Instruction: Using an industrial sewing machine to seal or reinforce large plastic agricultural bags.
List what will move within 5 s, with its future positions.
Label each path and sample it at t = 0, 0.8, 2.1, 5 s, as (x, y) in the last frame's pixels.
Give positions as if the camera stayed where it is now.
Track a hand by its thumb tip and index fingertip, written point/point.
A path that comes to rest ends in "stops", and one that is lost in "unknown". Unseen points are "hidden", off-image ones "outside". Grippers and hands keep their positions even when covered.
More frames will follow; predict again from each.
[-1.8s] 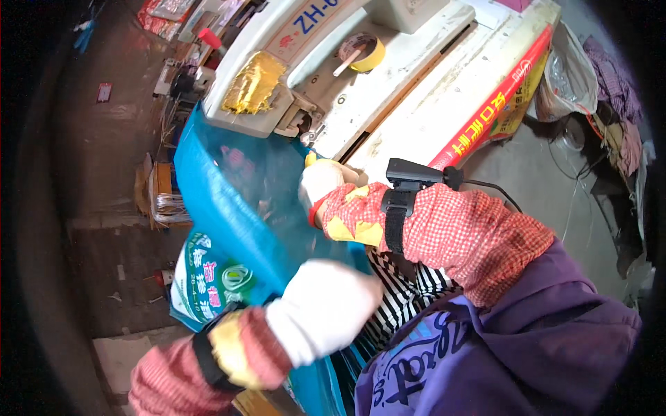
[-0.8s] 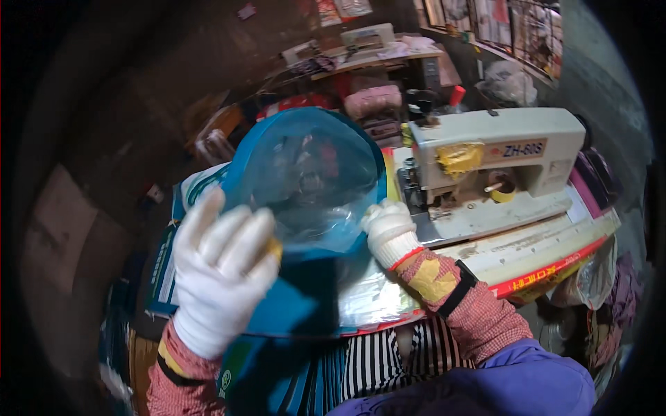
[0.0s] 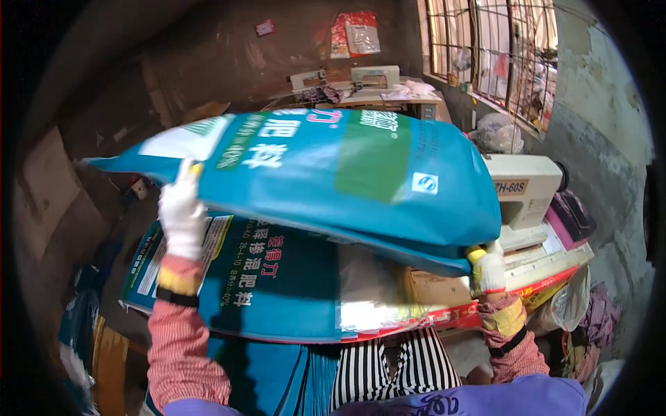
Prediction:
teal printed fertilizer bag with clear liner: (317, 177) (270, 291) (218, 412) (215, 397)
left hand: (194, 194)/(194, 172) (149, 303)/(157, 305) outside (183, 259)/(191, 260)
right hand: (464, 249)/(469, 232) (390, 215)/(393, 208) (273, 349)/(277, 346) (337, 211)/(332, 217)

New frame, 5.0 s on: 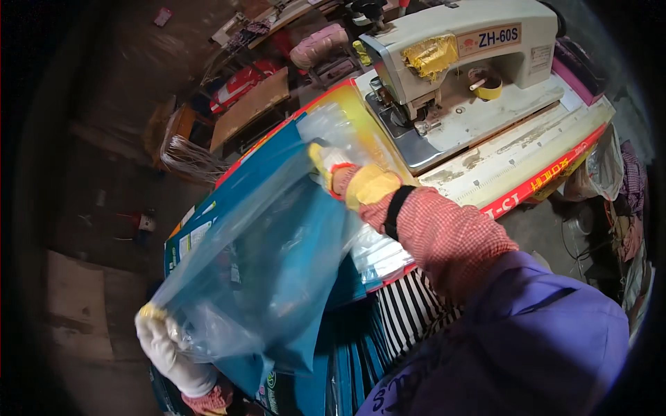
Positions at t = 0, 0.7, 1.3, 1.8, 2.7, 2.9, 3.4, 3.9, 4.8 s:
teal printed fertilizer bag with clear liner: (255, 270) (289, 312) (261, 266) (316, 255) (334, 289) (364, 265) (358, 255) (343, 218) (313, 171)
left hand: (159, 317)/(167, 310) (300, 173)/(303, 153) (227, 100)/(222, 103) (269, 54)/(268, 54) (339, 100)/(335, 103) (360, 126)/(362, 118) (372, 136)/(372, 131) (326, 70)/(323, 57) (466, 213)/(471, 222)
right hand: (302, 147)/(302, 154) (275, 230)/(272, 224) (292, 325)/(275, 309) (426, 227)/(439, 195) (405, 258)/(397, 250) (474, 260)/(467, 249) (491, 258)/(495, 266) (411, 179)/(415, 181) (396, 157)/(392, 153)

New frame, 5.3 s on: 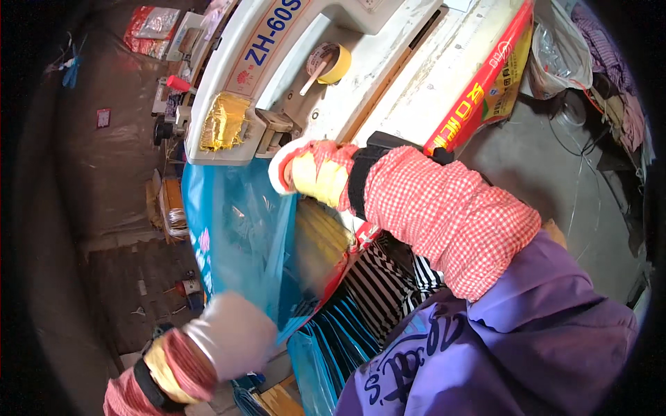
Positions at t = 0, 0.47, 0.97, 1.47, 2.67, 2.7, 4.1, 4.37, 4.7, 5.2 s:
teal printed fertilizer bag with clear liner: (237, 239) (241, 238) (236, 229) (235, 241) (253, 249) (251, 246) (201, 268) (205, 249) (191, 272) (238, 319)
left hand: (274, 353)/(248, 346) (350, 339)/(325, 333) (357, 309)/(335, 306) (348, 313)/(337, 316) (241, 221)/(249, 212) (220, 207)/(229, 196) (242, 299)/(215, 285) (202, 288)/(204, 290) (199, 339)/(181, 328) (297, 383)/(295, 367)
right hand: (299, 179)/(299, 173) (302, 217)/(301, 207) (303, 198)/(304, 186) (290, 187)/(291, 186) (294, 195)/(295, 199) (292, 205)/(298, 207) (214, 244)/(216, 237) (247, 209)/(232, 188) (275, 193)/(263, 180) (313, 390)/(309, 392)

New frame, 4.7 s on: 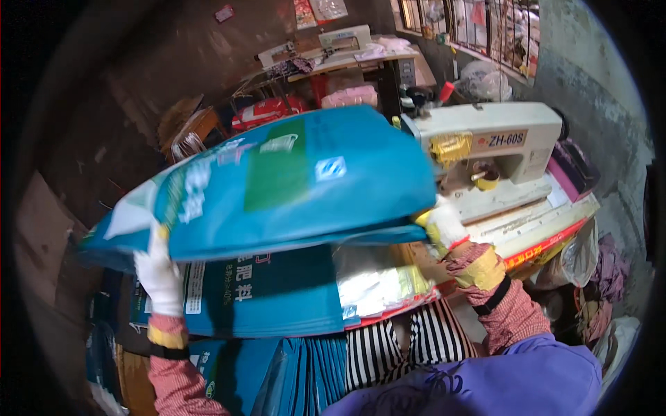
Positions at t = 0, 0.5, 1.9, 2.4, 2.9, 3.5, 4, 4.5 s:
teal printed fertilizer bag with clear liner: (265, 192) (239, 279) (213, 328) (222, 340) (237, 351) (201, 408) (159, 390) (160, 393)
left hand: (160, 256)/(157, 225) (252, 391)/(250, 372) outside outside outside outside outside (216, 388)/(212, 379)
right hand: (411, 212)/(408, 197) (275, 409)/(266, 409) (308, 369)/(298, 370) (318, 358)/(310, 360) (327, 270)/(312, 265) (228, 333)/(221, 328) (141, 292)/(132, 280) (117, 326)/(101, 308)

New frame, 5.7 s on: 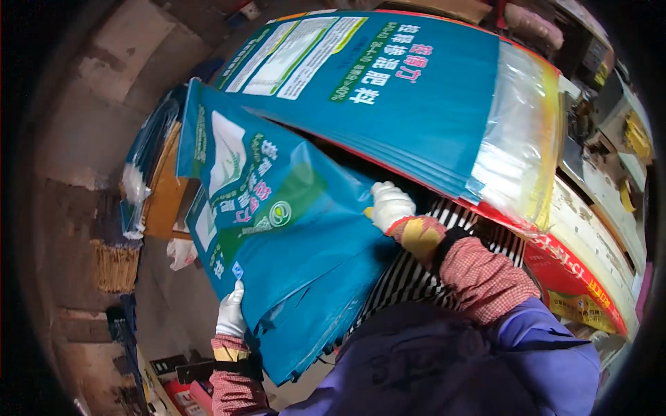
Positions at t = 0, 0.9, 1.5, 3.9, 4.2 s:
teal printed fertilizer bag with clear liner: (281, 224) (284, 251) (286, 242) (275, 223) (286, 216)
left hand: (237, 283)/(248, 289) (274, 340)/(268, 332) (263, 339)/(272, 335) (282, 287)/(300, 272) (283, 287)/(298, 271)
right hand: (370, 211)/(379, 196) (372, 225)/(375, 212) (369, 219)/(385, 194) (334, 335)/(324, 327) (274, 302)/(250, 283)

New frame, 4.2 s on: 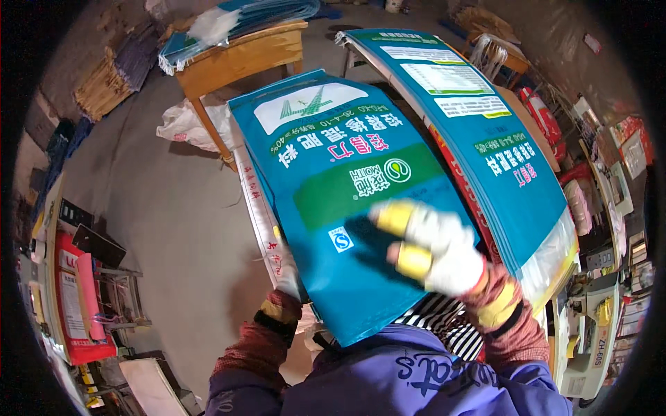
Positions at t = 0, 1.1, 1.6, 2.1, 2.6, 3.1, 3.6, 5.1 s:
teal printed fertilizer bag with clear liner: (354, 182) (363, 175) (367, 185) (365, 184) (360, 179) (367, 184) (341, 190) (359, 184)
stack of teal fertilizer bags: (349, 198) (349, 198) (349, 198) (349, 198) (349, 198) (349, 198) (349, 198) (339, 210)
left hand: (294, 238)/(315, 234) (300, 233)/(307, 227) (302, 231)/(308, 229) (307, 232)/(313, 225) (292, 237)/(309, 231) (264, 227)/(300, 218) (307, 240)/(314, 244) (299, 280)/(306, 276)
right hand: (389, 259)/(385, 223) (364, 262)/(365, 215) (401, 355)/(390, 344) (361, 312)/(366, 297) (341, 353)/(326, 337) (343, 312)/(331, 293) (425, 233)/(425, 207) (419, 275)/(419, 260)

